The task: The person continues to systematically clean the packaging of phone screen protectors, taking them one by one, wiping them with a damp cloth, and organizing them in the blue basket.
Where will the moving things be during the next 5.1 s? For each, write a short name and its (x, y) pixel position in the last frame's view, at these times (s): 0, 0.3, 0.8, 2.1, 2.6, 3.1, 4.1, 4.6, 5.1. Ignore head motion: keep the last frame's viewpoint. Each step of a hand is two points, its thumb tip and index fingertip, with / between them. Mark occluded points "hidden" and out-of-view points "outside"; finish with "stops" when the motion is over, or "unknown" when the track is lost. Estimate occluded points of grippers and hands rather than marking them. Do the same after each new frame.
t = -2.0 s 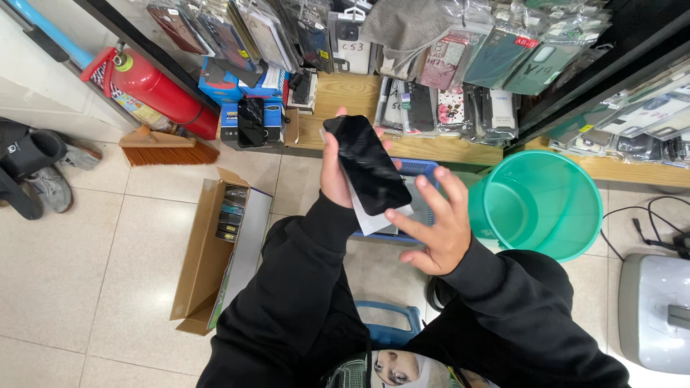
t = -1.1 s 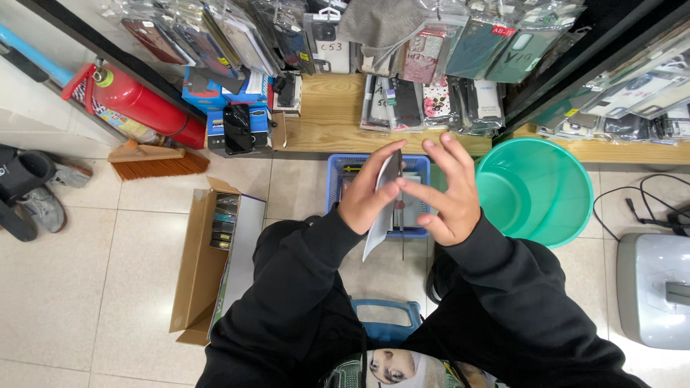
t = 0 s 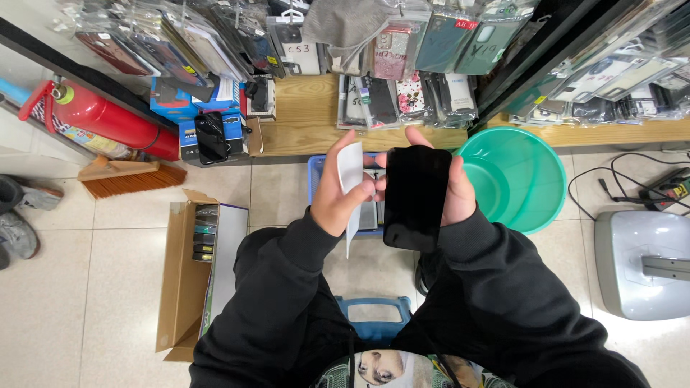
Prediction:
black glass screen protector: (415, 198) (415, 200) (414, 197) (399, 186) (369, 182) (358, 183) (361, 185) (354, 179) (396, 174)
plain white paper sleeve: (351, 192) (353, 193) (353, 193) (359, 189) (362, 227) (358, 233) (358, 237) (358, 236) (382, 184)
left hand: (373, 185)/(350, 134) (373, 185)/(355, 136) (372, 179)/(356, 136) (381, 184)/(360, 140) (344, 172)/(382, 155) (327, 172)/(378, 164) (332, 182)/(372, 166) (325, 159)/(375, 154) (395, 190)/(392, 152)
right hand: (458, 160)/(408, 131) (454, 160)/(403, 133) (453, 153)/(407, 130) (428, 172)/(408, 128) (415, 163)/(409, 127) (403, 165)/(386, 162) (386, 191)/(391, 204) (390, 181)/(384, 179) (389, 183)/(402, 136)

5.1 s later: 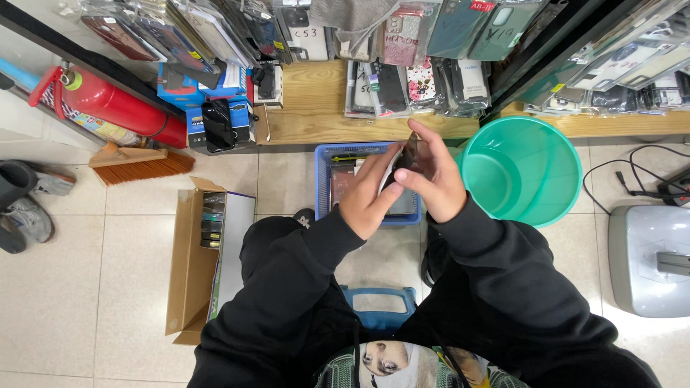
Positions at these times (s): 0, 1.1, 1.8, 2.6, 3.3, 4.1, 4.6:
black glass screen protector: (403, 164) (455, 145) (417, 143) hidden hidden hidden hidden
plain white paper sleeve: (388, 175) (375, 171) (382, 169) (363, 178) (379, 172) (385, 205) (368, 178)
left hand: (402, 181)/(399, 141) (368, 158)/(377, 161) (385, 168)/(388, 167) (354, 142)/(356, 152) (364, 155)/(363, 159) (386, 164)/(373, 182) (342, 131)/(350, 147)
right hand: (396, 173)/(411, 125) (512, 125)/(485, 98) (415, 161)/(444, 113) (369, 197)/(370, 179) (357, 197)/(357, 199) (391, 162)/(385, 171) (373, 182)/(374, 189)

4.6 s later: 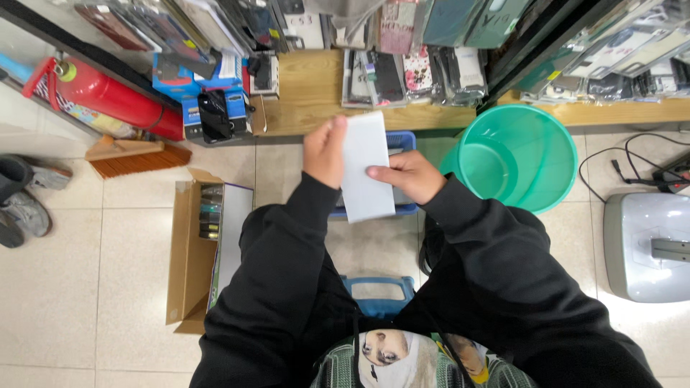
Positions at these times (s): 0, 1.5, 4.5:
plain white paper sleeve: (365, 167) (366, 131) (366, 191)
left hand: (339, 120)/(348, 136) (334, 128)/(334, 121) unknown
right hand: (370, 171)/(372, 178) (381, 148)/(379, 150) (385, 194)/(400, 180)

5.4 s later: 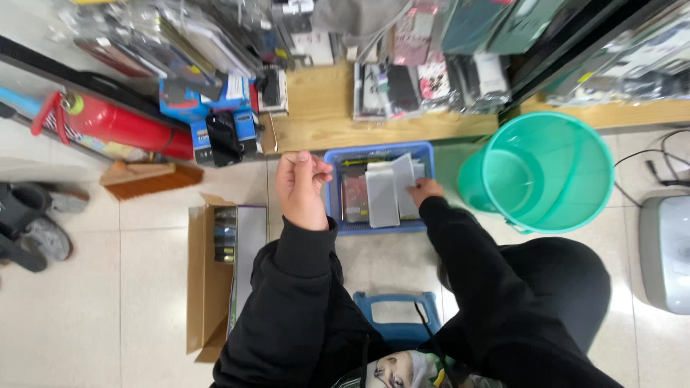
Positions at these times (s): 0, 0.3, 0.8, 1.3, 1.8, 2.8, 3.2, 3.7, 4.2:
white paper sleeve with handwriting: (405, 185) (386, 121) (370, 184) (372, 187) (360, 183) (411, 237) (419, 256) (406, 257) (397, 252)
black glass screen protector: hidden hidden hidden (374, 144) (352, 130) (443, 192) (486, 170) (425, 224) (409, 240)
left hand: (303, 152)/(311, 165) (321, 152)/(316, 142) (330, 158)/(412, 160) (333, 177)/(418, 184) (322, 162)/(399, 167) (392, 197)/(463, 220) (419, 222)/(486, 265) (393, 195)/(460, 215) (377, 192)/(436, 199)
right hand: (407, 186)/(414, 186) (400, 140)/(408, 146) (379, 232)/(381, 245) (380, 234)/(382, 237) (380, 242)/(377, 236) (475, 198)/(407, 154) (569, 123)/(493, 91) (466, 163)/(413, 146) (465, 185)/(416, 155)

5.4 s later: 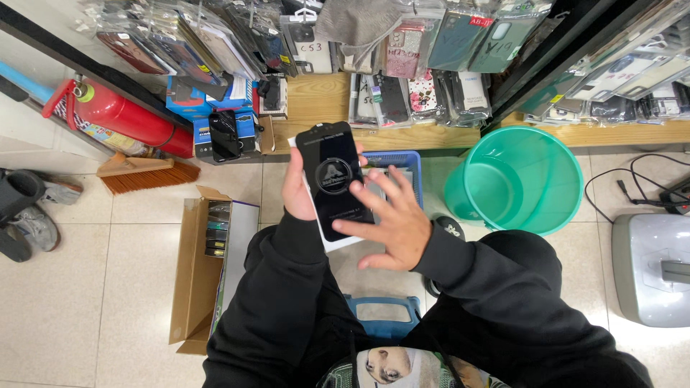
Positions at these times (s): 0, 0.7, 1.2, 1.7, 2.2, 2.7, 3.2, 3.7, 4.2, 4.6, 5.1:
white paper sleeve with handwriting: (332, 221) (364, 243) (364, 240) (348, 223) (361, 261) (333, 223) (360, 254) (372, 254) (371, 244) (376, 251) (353, 223)
black glass screen protector: (335, 181) (372, 208) (365, 201) (355, 194) (379, 218) (341, 182) (365, 200) (382, 222) (377, 210) (374, 203) (364, 199)
left hand: (292, 147)/(354, 141) (346, 174)/(391, 163) (337, 173)/(377, 163) (315, 153)/(377, 151) (365, 187)/(389, 166) (302, 151)/(365, 149) (313, 161)/(377, 156) (335, 175)/(380, 160) (352, 186)/(381, 166) (339, 171)/(389, 166) (332, 161)/(354, 148)
right hand: (359, 271)/(333, 227) (387, 229)/(367, 186) (388, 233)/(374, 180) (361, 274)/(333, 235) (402, 222)/(381, 172) (356, 287)/(328, 245) (363, 257)/(339, 220) (389, 223)/(375, 175) (397, 210)/(392, 153) (402, 205)/(399, 146) (391, 211)/(386, 156)

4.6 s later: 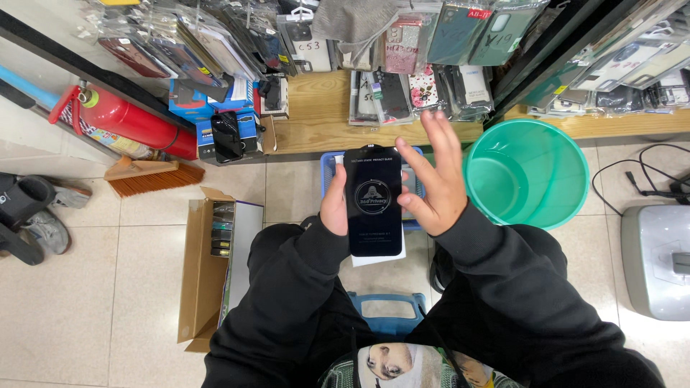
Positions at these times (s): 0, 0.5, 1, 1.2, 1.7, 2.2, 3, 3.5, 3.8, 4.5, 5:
white paper sleeve with handwriting: (376, 248) (353, 221) (348, 212) (334, 197) (331, 198) (345, 207) (347, 210) (333, 211) (349, 203) (380, 199) (389, 202)
black glass screen protector: (373, 200) (364, 196) (344, 184) (322, 171) (313, 166) (323, 176) (325, 174) (339, 179) (366, 196) (393, 204) (423, 206)
left hand: (337, 168)/(387, 162) (331, 159)/(353, 145) (303, 146)/(354, 139) (277, 139)/(331, 128) (258, 147)/(281, 119) (268, 148)/(302, 122) (271, 145)/(306, 124) (294, 143)/(318, 122) (344, 161)/(356, 133) (413, 215)/(387, 145) (388, 198)/(387, 152)
right hand: (400, 201)/(396, 142) (389, 208)/(383, 152) (382, 219)/(367, 171) (378, 229)/(357, 184) (376, 242)/(353, 195) (369, 257)/(347, 216) (363, 266)/(343, 225) (367, 275)/(342, 240) (379, 258)/(351, 223) (406, 197)/(411, 140) (458, 169)/(419, 145)

